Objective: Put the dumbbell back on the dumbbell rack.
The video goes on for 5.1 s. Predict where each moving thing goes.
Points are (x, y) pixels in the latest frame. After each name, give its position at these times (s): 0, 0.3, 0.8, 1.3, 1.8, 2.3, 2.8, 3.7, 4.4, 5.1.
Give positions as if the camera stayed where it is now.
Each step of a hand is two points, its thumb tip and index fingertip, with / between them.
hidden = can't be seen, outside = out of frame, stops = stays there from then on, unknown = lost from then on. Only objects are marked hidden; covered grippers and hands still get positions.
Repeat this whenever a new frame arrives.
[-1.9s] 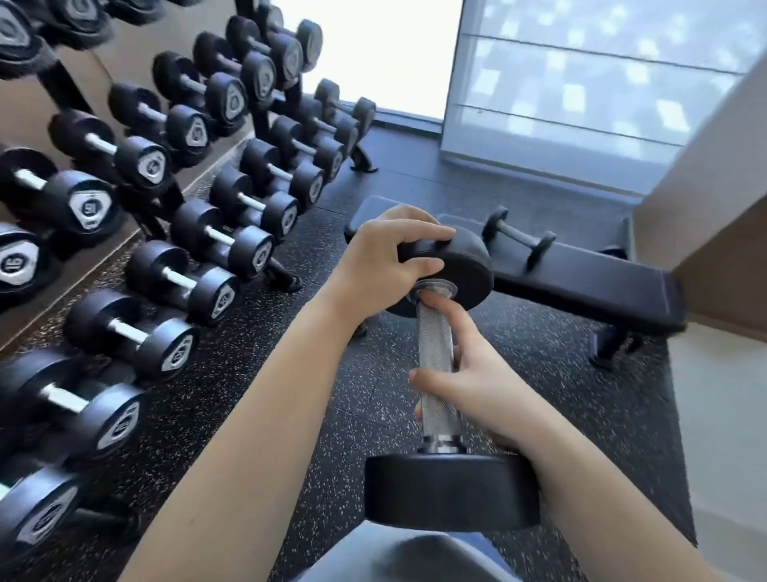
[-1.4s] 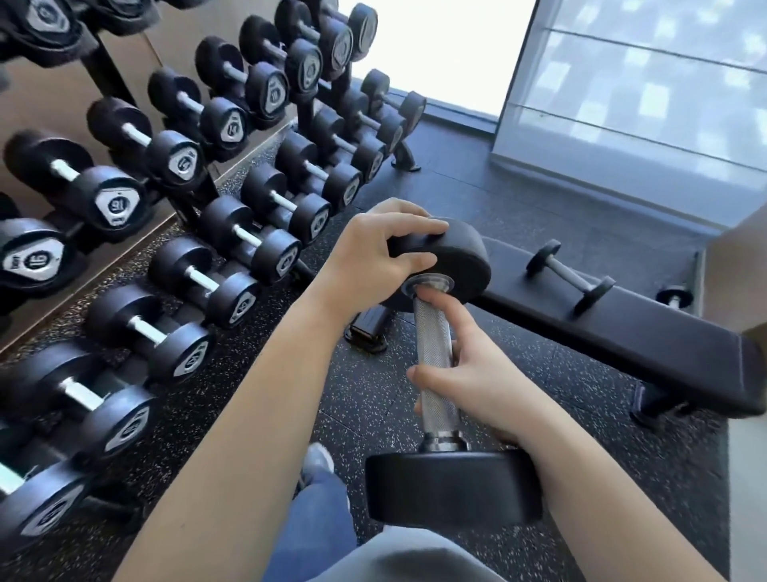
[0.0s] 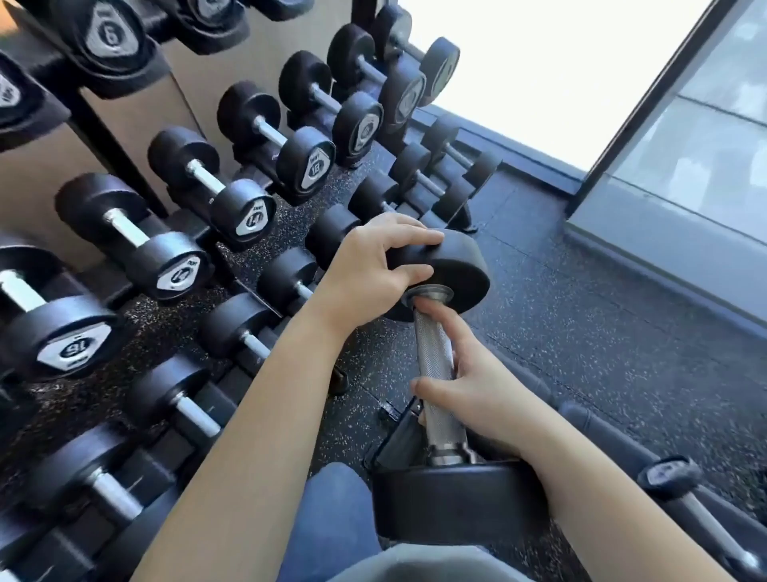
black dumbbell marked 4: (439, 378) (399, 299) (335, 180) (347, 133) (424, 56) (470, 29) (472, 38) (420, 41) outside outside
left hand: (425, 267)/(438, 230) (391, 211)/(401, 182) (340, 113)/(351, 86) (352, 79)/(362, 54) (411, 15)/outside outside outside (403, 5)/outside outside outside
right hand: (409, 383)/(410, 295) (375, 304)/(374, 226) (319, 188)/(315, 113) (331, 140)/(334, 73) (410, 69)/(407, 8) (454, 42)/outside (458, 49)/outside (409, 56)/(396, 9) (394, 10)/outside outside

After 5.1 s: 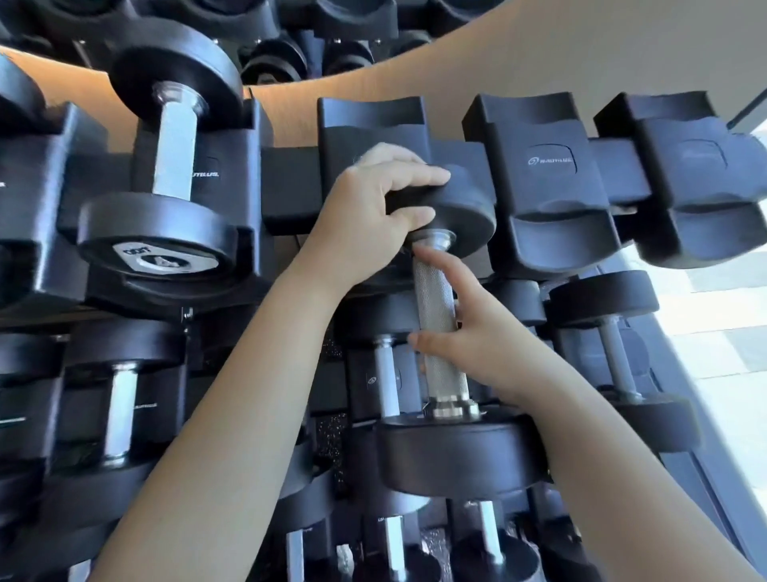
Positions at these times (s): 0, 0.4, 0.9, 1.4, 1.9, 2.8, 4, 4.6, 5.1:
black dumbbell marked 4: (440, 324) (422, 234) (410, 179) (393, 158) (384, 157) (381, 145) stops
left hand: (423, 210)/(442, 171) (408, 115)/(427, 77) (384, 65)/(406, 25) (362, 51)/(381, 13) (367, 93)/(361, 45) (374, 222)/(364, 167) (384, 224)/(376, 171) (348, 291)/(347, 244) (296, 432)/(299, 391)
right hand: (408, 337)/(408, 243) (393, 237)/(392, 152) (382, 184)/(384, 106) (365, 157)/(369, 87) (358, 168)/(361, 99) (397, 229)/(402, 175) (415, 228)/(419, 183) (427, 279)/(439, 230) (385, 439)/(392, 387)

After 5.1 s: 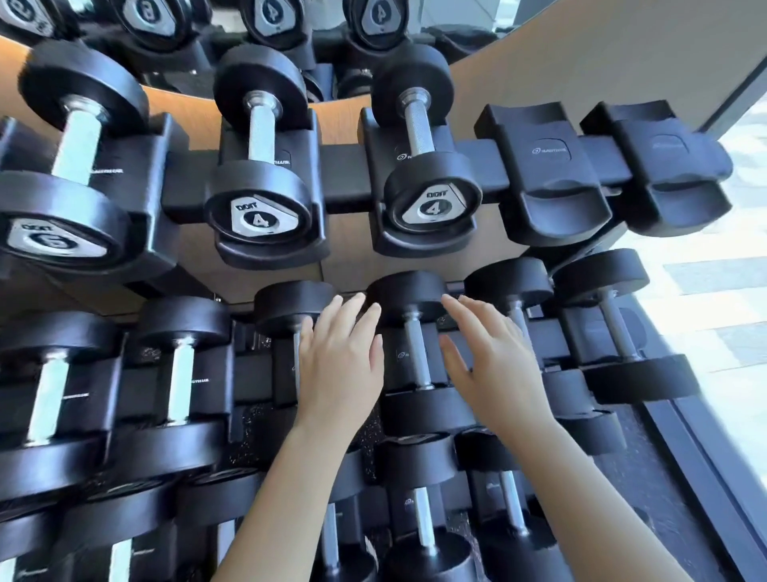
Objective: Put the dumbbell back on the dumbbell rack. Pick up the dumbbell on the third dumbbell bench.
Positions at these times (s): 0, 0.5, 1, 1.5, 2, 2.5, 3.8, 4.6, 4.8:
left hand: (372, 344)/(374, 312) (368, 415)/(364, 382) outside/(377, 551) outside outside unknown
right hand: (446, 341)/(448, 302) (425, 415)/(422, 372) (455, 526)/(428, 480) outside outside unknown

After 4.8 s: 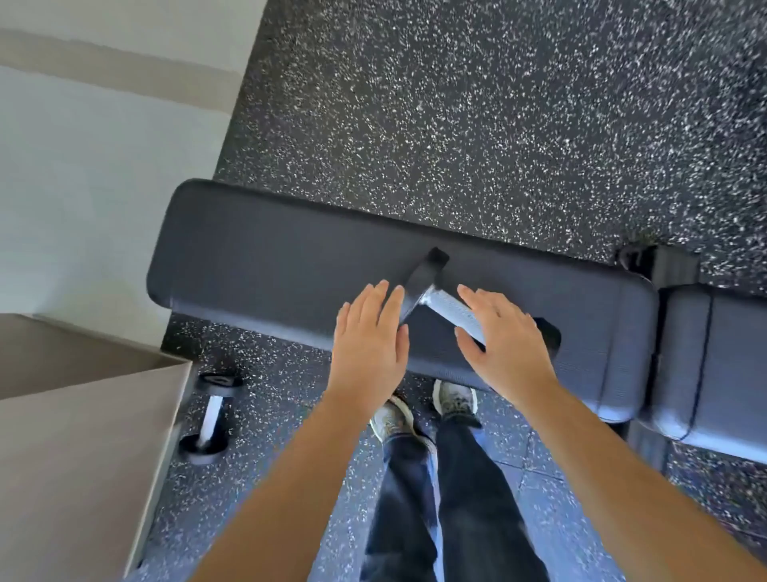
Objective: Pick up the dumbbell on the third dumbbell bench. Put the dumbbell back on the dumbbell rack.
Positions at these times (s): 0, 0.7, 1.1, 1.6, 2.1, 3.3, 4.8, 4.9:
small black dumbbell marked 2: (461, 316) (468, 324) (470, 323) (466, 347) (609, 372) hidden hidden hidden
left hand: (398, 326)/(394, 290) (427, 301)/(428, 265) (430, 288)/(436, 253) (429, 287)/(446, 253) (582, 186)/(736, 12) unknown
right hand: (459, 325)/(462, 282) (441, 324)/(440, 274) (450, 316)/(443, 266) (456, 346)/(439, 278) (624, 434)/(559, 209) unknown

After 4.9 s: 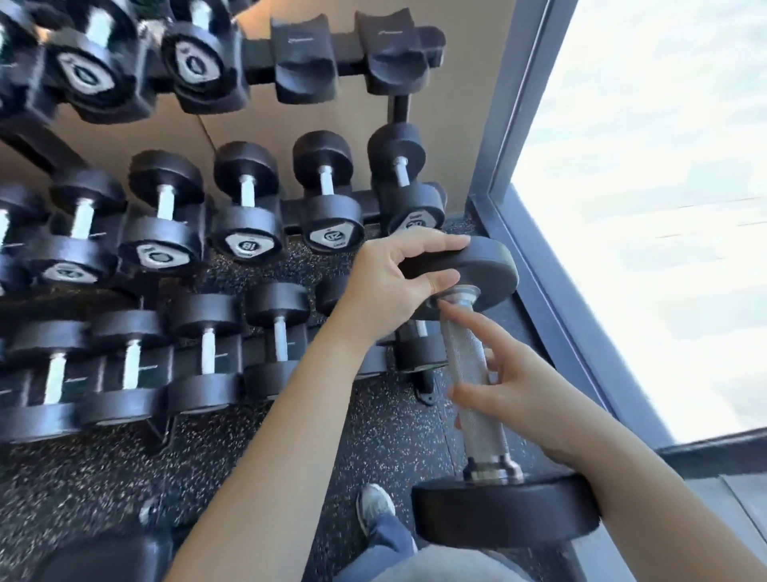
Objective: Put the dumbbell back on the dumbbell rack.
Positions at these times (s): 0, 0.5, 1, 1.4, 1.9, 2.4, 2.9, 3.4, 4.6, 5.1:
small black dumbbell marked 2: (473, 382) (425, 283) (396, 170) (377, 121) (331, 94) (318, 63) (314, 44) (303, 24) (295, 15) (296, 18)
left hand: (454, 273)/(464, 232) (407, 194)/(412, 156) (381, 95)/(385, 64) (352, 55)/(353, 27) (311, 28)/(312, 6) (291, 5)/outside (287, 27)/(290, 17) (287, 29)/(288, 22) (285, 37)/(281, 17) (283, 41)/(284, 22)
right hand: (448, 387)/(432, 298) (401, 278)/(390, 212) (381, 160)/(370, 111) (361, 111)/(346, 70) (317, 82)/(307, 47) (300, 51)/(296, 17) (296, 32)/(291, 2) (291, 25)/outside (299, 24)/(294, 7) (305, 32)/(299, 15)

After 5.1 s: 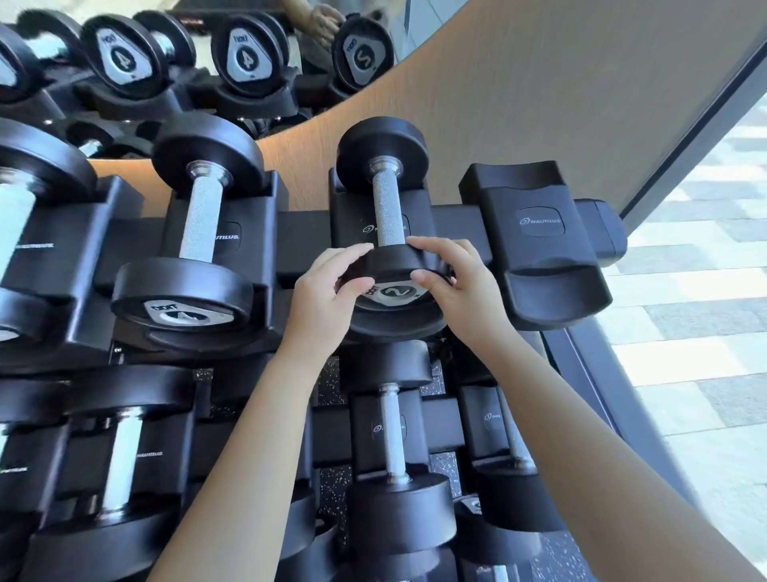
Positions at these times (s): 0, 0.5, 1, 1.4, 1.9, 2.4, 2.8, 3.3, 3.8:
left hand: (368, 280)/(373, 244) (394, 270)/(395, 234) (368, 279)/(377, 237) (385, 269)/(401, 232) (381, 283)/(384, 241) (355, 378)/(350, 329) (352, 471)/(341, 419) outside/(385, 567) outside
right hand: (414, 271)/(407, 238) (431, 279)/(428, 248) (417, 275)/(409, 238) (431, 281)/(422, 247) (431, 281)/(425, 242) (406, 368)/(418, 308) (398, 460)/(407, 402) outside/(446, 520) outside

